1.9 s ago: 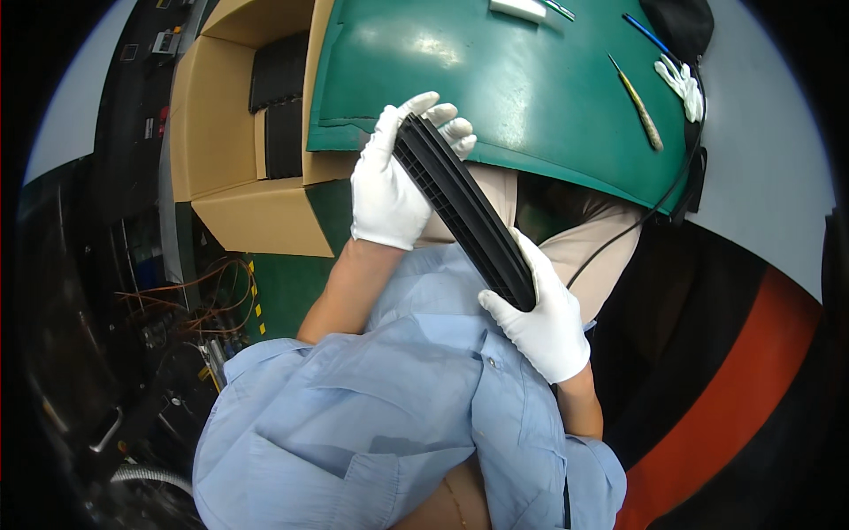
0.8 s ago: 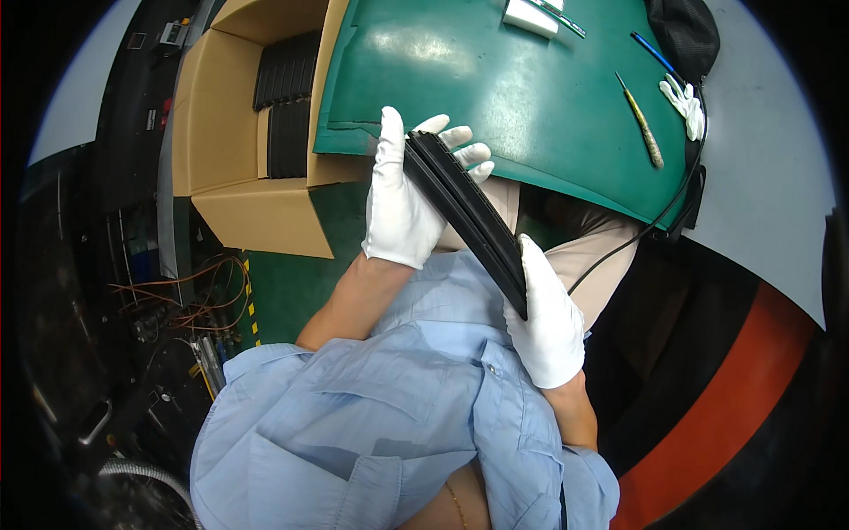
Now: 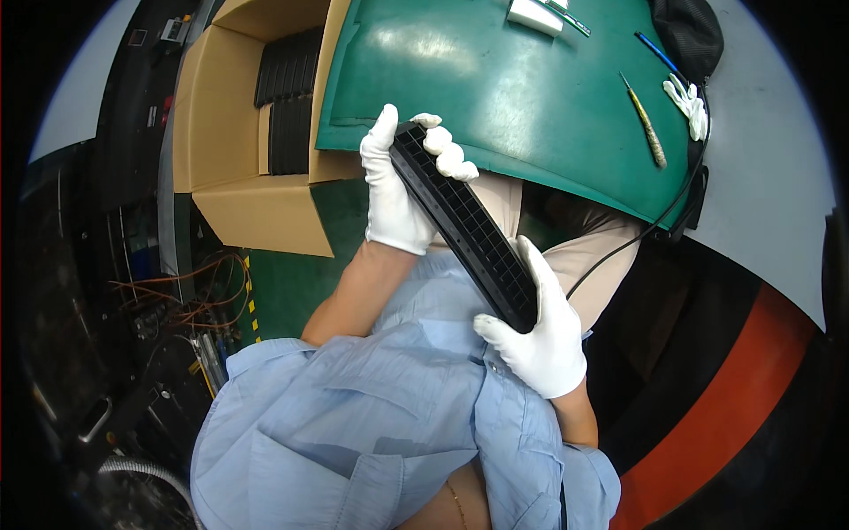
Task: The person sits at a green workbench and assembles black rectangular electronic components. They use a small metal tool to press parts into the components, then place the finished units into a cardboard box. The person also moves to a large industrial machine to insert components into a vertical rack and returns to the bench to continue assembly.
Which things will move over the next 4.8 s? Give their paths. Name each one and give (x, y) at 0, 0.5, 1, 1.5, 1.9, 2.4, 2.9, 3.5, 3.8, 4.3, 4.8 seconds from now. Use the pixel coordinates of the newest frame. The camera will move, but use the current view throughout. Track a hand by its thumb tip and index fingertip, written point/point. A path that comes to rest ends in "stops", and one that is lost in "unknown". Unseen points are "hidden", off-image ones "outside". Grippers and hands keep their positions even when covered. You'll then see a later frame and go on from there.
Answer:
stacked pair of black plastic grilles: (467, 225) (458, 235) (466, 228) (472, 225) (471, 212) (463, 213) (461, 215) (464, 214) (484, 170) (230, 108) (265, 138)
left hand: (377, 107)/(428, 121) (419, 107)/(447, 121) (424, 102)/(451, 119) (420, 105)/(447, 122) (371, 99)/(445, 115) (360, 102)/(438, 117) (370, 105)/(434, 100) (380, 100)/(445, 104) (514, 163)/(488, 150) (241, 103)/(221, 106) (264, 142)/(257, 138)
right hand: (484, 312)/(526, 241) (495, 284)/(481, 256) (507, 265)/(487, 247) (519, 259)/(496, 244) (478, 302)/(507, 239) (478, 311)/(487, 261) (483, 313)/(477, 269) (476, 308)/(481, 259) (467, 268)/(489, 226) (468, 220)/(489, 163) (480, 209)/(503, 196)

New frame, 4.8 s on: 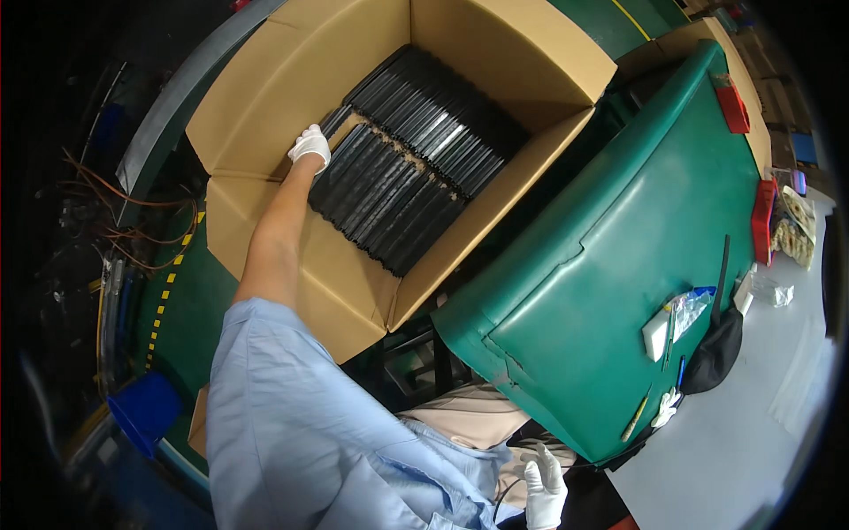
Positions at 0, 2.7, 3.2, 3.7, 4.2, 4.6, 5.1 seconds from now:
left hand: (318, 146)/(313, 131) outside outside outside outside outside outside
right hand: (532, 464)/(541, 447) outside outside outside outside unknown

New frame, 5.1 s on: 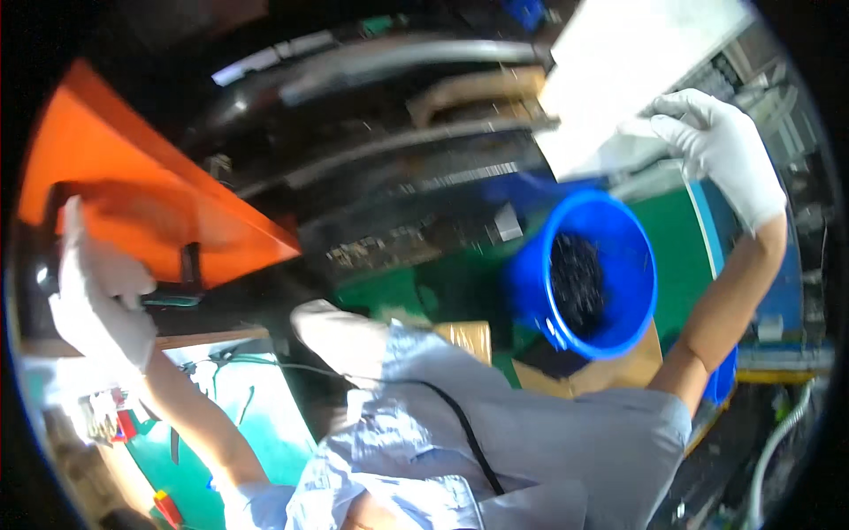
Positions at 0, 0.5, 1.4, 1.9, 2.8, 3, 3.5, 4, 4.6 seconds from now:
orange sliding machine door with window: (113, 199) hidden hidden hidden hidden hidden hidden (210, 9) (354, 4)
long black plastic grille: outside outside outside outside outside outside outside (774, 205) (750, 291)
long black plastic grille: hidden hidden hidden outside outside outside outside (768, 137) (737, 247)
left hand: (89, 245)/(88, 202) (104, 267)/(103, 275) (109, 306)/(92, 300) (93, 279)/(74, 275) (113, 252)/(105, 253) (113, 245)/(106, 248) (117, 233)/(135, 261) (522, 119)/(509, 63) (685, 133)/(662, 114)

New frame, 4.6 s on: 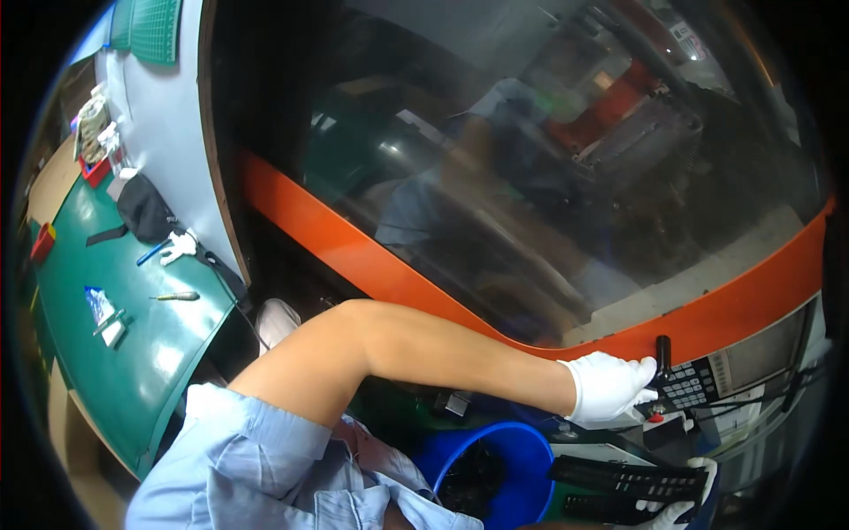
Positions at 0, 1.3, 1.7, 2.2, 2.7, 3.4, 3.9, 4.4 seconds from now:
long black plastic grille: (624, 510) (178, 348) (174, 354) stops
long black plastic grille: (629, 478) (178, 436) (182, 426) (180, 428) (189, 426) (194, 417) (198, 411) hidden
slim green and silver utility knife: (106, 326) (106, 326) (105, 323) (137, 290) (125, 301) (104, 323) stops
white sponge in blue and clear wrapper: (105, 315) (105, 315) (105, 315) (105, 315) (107, 323) (132, 372) (121, 365) (119, 365)
left hand: (638, 397)/(631, 379) (153, 408)/(151, 414) (150, 402)/(150, 405) (147, 403)/(143, 406) (152, 403)/(146, 411) (176, 407)/(163, 400) (160, 395)/(148, 391) (162, 394)/(146, 392)
right hand: (706, 498)/(702, 461) (156, 398)/(143, 377) (113, 318)/(112, 315) (138, 291)/(137, 281) (111, 345)/(115, 327) (162, 410)/(142, 408) (156, 394)/(142, 395) (142, 388)/(134, 380)

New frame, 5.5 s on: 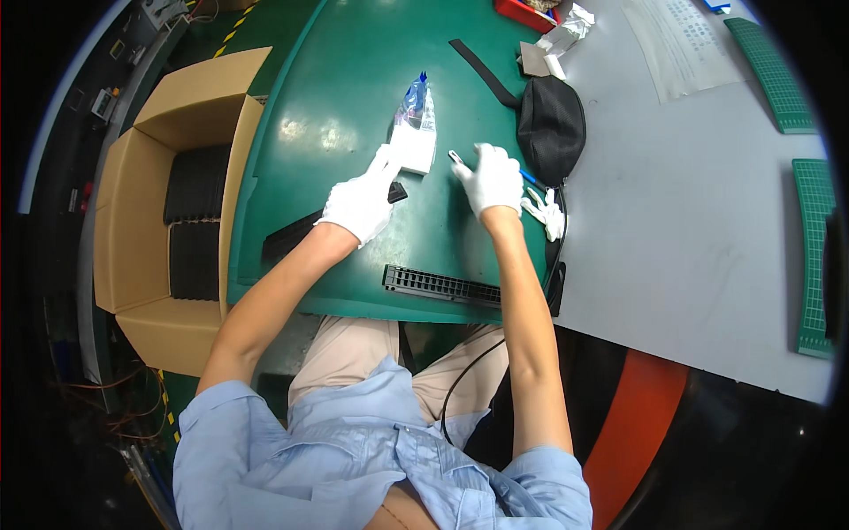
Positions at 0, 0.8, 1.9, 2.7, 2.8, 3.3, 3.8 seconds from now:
long black plastic grille: (332, 223) (335, 243) (342, 373) (361, 347) (366, 352) (367, 357) (357, 349)
slim green and silver utility knife: (471, 176) (424, 151) hidden hidden hidden hidden hidden
yellow-handled metal scraper: hidden hidden (447, 401) (404, 407) (394, 396) (389, 418) (386, 448)
left hand: (379, 199)/(394, 158) (381, 227)/(377, 200) (393, 391)/(413, 372) (370, 324)/(384, 323) (376, 329)/(388, 331) (376, 333)/(387, 336) (366, 324)/(379, 330)
right hand: (457, 166)/(479, 149) (458, 175)/(468, 170) (405, 399)/(412, 387) (396, 395)/(400, 385) (392, 387)/(395, 379) (400, 409)/(390, 405) (386, 442)/(384, 435)

